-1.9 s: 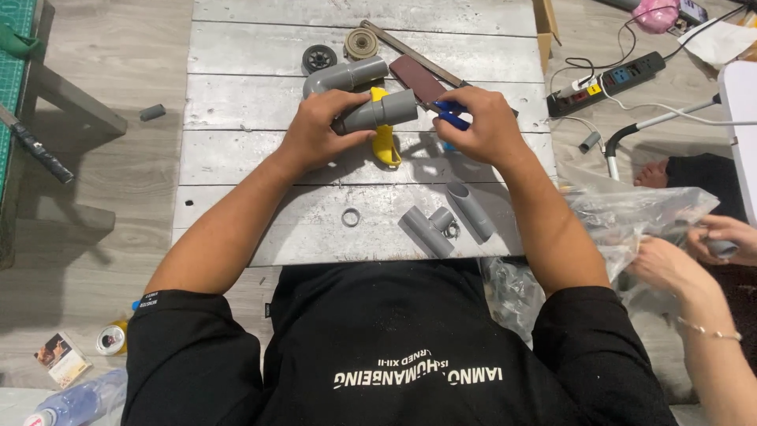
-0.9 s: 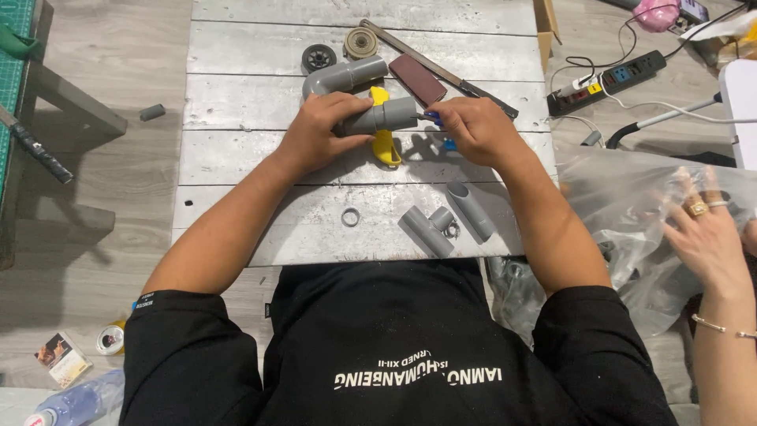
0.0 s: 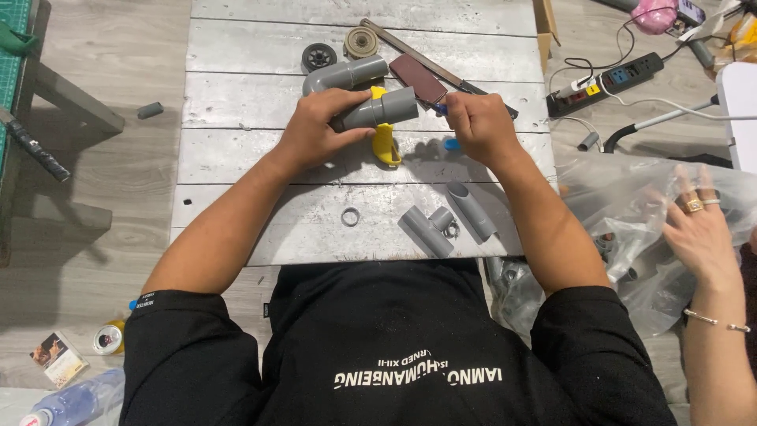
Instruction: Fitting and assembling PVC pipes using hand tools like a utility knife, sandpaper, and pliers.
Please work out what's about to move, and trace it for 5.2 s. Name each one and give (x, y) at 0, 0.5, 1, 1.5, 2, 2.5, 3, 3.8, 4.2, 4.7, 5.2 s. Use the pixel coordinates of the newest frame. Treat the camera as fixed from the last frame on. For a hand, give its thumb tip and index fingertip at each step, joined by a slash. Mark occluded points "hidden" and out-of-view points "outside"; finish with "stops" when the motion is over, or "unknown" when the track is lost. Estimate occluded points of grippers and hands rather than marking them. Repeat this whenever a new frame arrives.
blue-handled cutting pliers: (444, 109) (444, 112) (440, 117) (438, 129) (436, 135) (438, 127) (438, 124) (444, 116) (445, 116) (451, 112) (456, 109)
left hand: (375, 134)/(372, 94) (373, 135)/(371, 95) (371, 137)/(373, 99) (368, 140)/(379, 113) (369, 140)/(380, 115) (366, 135)/(379, 110) (365, 135)/(380, 107) (376, 136)/(378, 98) (379, 137)/(379, 97) (377, 136)/(376, 96) (376, 130)/(372, 92)
right hand: (449, 87)/(454, 126) (435, 121)/(430, 104) (429, 129)/(427, 101) (435, 141)/(430, 112) (433, 147)/(429, 119) (430, 137)/(432, 115) (431, 135)/(428, 107) (430, 119)/(435, 109) (431, 119)/(436, 111) (439, 117)/(440, 103) (450, 121)/(453, 97)

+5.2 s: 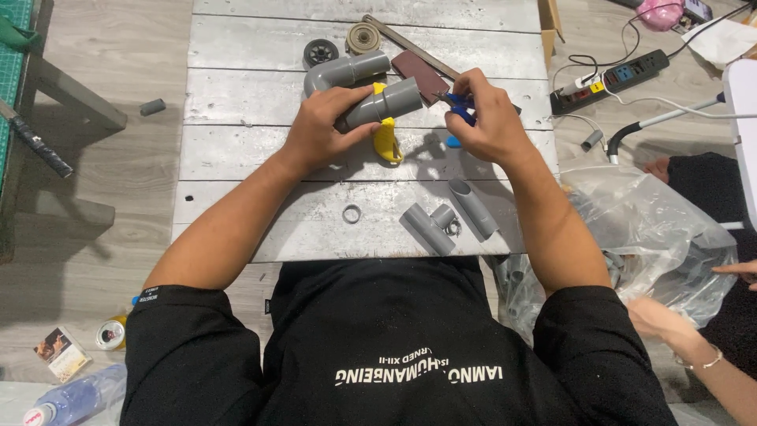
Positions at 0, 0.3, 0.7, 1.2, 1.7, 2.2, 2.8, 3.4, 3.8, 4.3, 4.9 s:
blue-handled cutting pliers: (458, 105) (452, 105) (452, 109) (448, 119) (440, 120) (440, 118) (440, 115) (438, 119) (440, 117) (438, 126) (439, 120)
left hand: (376, 127)/(373, 88) (378, 128)/(374, 88) (381, 132)/(377, 91) (379, 138)/(380, 103) (375, 136)/(381, 106) (375, 133)/(380, 102) (376, 129)/(384, 107) (373, 127)/(380, 106) (374, 129)/(381, 107) (374, 130)/(383, 115) (377, 131)/(383, 105)
right hand: (452, 118)/(455, 94) (441, 114)/(438, 92) (446, 107)/(434, 99) (433, 124)/(437, 110) (443, 110)/(450, 122) (445, 105)/(449, 117) (440, 108)/(443, 102) (443, 108)/(449, 112) (441, 106)/(442, 104) (436, 114)/(443, 111) (440, 108)/(440, 110)

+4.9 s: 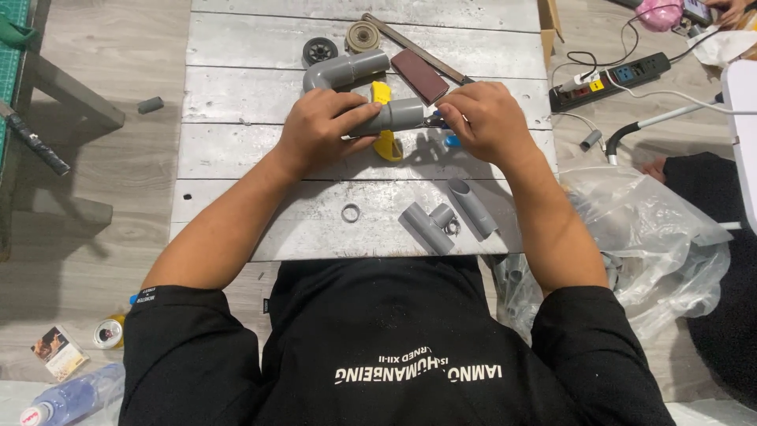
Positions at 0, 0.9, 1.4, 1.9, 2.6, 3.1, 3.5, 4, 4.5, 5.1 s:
gray PVC pipe with coupling: (383, 116) (382, 118) (381, 114) (384, 116) (382, 108) (383, 122) (383, 128) (383, 139) (378, 142) (376, 141)
blue-handled cutting pliers: (439, 118) (439, 119) (438, 119) (443, 117) (458, 102) (454, 106) (448, 112) (444, 123) (438, 129) (435, 130)
left hand: (377, 129)/(382, 103) (375, 130)/(382, 105) (374, 127)/(379, 103) (381, 131)/(379, 101) (377, 128)/(375, 93) (376, 131)/(374, 107) (377, 132)/(377, 112) (378, 139)/(374, 120) stops
right hand: (439, 105)/(440, 108) (437, 103)/(450, 118) (439, 99)/(457, 124) (446, 92)/(461, 124) (438, 113)/(449, 89) (451, 113)/(434, 85) (446, 107)/(441, 92) (443, 109)/(433, 100) (437, 109)/(432, 109) (436, 116)/(434, 114)

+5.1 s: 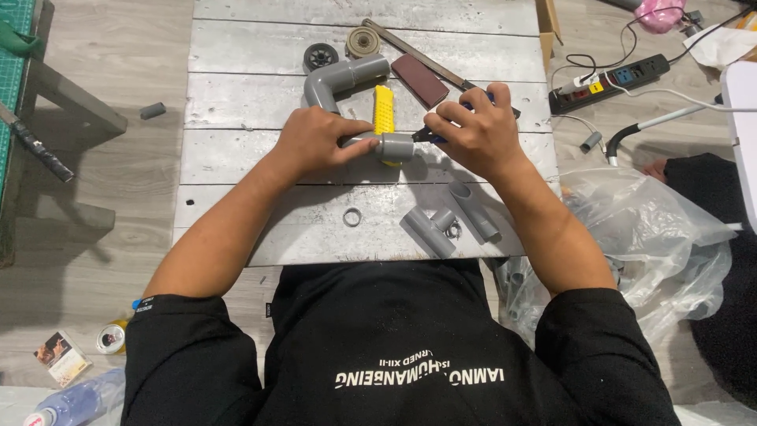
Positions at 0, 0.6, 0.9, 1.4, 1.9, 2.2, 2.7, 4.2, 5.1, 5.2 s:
gray PVC pipe with coupling: (376, 146) (373, 150) (369, 156) (362, 172) (354, 190) (360, 176) (370, 146) (374, 137) stops
blue-handled cutting pliers: (434, 135) (429, 143) (423, 150) (417, 166) (421, 183) (426, 177) (437, 154) (444, 140) (439, 138) (433, 142)
left hand: (371, 140)/(370, 128) (368, 146)/(365, 134) (368, 150)/(362, 140) (363, 158)/(359, 153) (355, 171)/(360, 170) (347, 180)/(352, 156) (372, 168)/(377, 131) (382, 158)/(381, 125) (359, 138)/(370, 112) (354, 131)/(369, 112)
right hand: (435, 121)/(433, 119) (433, 131)/(428, 127) (428, 137)/(423, 136) (421, 157)/(414, 153) (416, 185)/(405, 172) (418, 183)/(407, 169) (423, 164)/(410, 153) (443, 154)/(423, 142) (422, 148)/(426, 125) (417, 151)/(425, 124)

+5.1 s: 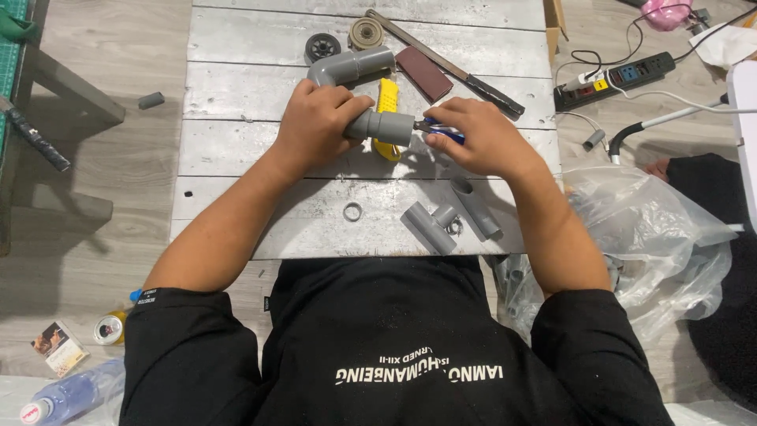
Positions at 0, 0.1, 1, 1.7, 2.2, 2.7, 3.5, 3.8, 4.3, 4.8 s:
gray PVC pipe with coupling: (371, 124) (372, 126) (366, 129) (369, 129) (372, 121) (371, 122) (369, 126) (356, 105) (358, 92) (356, 79)
hacksaw blade with black taped handle: (444, 62) (444, 62) (444, 62) (444, 62) (444, 62) (444, 62) (444, 62) (444, 62) (444, 62) (445, 46)
left hand: (357, 129)/(370, 102) (353, 122)/(368, 102) (356, 135)/(367, 106) (373, 145)/(383, 112) (376, 135)/(379, 101) (360, 123)/(371, 96) (358, 124)/(370, 101) (352, 117)/(356, 81) (361, 113)/(347, 77) (364, 95)/(355, 84)
right hand: (422, 140)/(427, 116) (418, 143)/(425, 116) (427, 124)/(435, 130) (444, 117)/(436, 143) (456, 111)/(422, 121) (434, 125)/(428, 122) (429, 117)/(445, 136) (435, 116)/(442, 117) (448, 95)/(448, 93) (491, 87)/(490, 80)

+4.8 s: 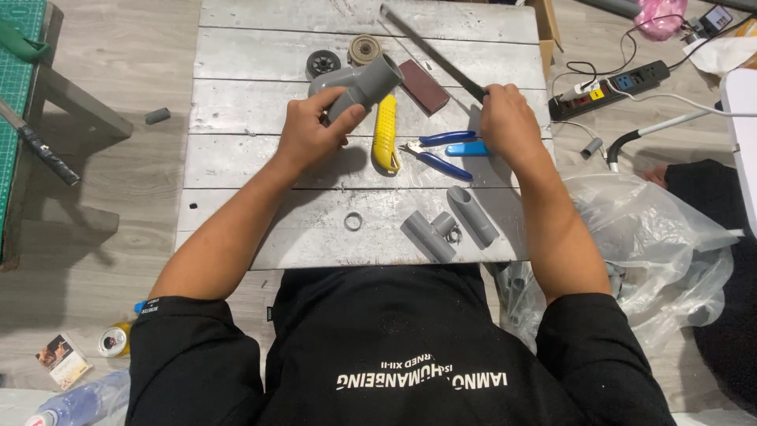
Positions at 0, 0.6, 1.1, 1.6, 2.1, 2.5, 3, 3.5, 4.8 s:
gray PVC pipe with coupling: (358, 93) (343, 68) (305, 48) (326, 60) (358, 86) (367, 97) (327, 69) (359, 88) (338, 76)
hacksaw blade with black taped handle: (442, 62) (382, 56) (393, 71) (372, 74) (354, 90) (345, 102) (376, 86) (367, 110) (387, 106)
left hand: (365, 109)/(357, 98) (353, 114)/(347, 82) (332, 92)/(323, 72) (350, 113)/(338, 73) (367, 126)/(358, 88) (367, 128)/(357, 100) (359, 112)/(332, 79) (372, 133)/(354, 79) (363, 114)/(343, 82)
right hand: (489, 99)/(488, 92) (450, 110)/(441, 88) (454, 103)/(450, 87) (442, 108)/(441, 93) (429, 118)/(428, 108) (421, 120)/(422, 113) (444, 107)/(442, 95) (424, 121)/(436, 108) (433, 120)/(442, 105)

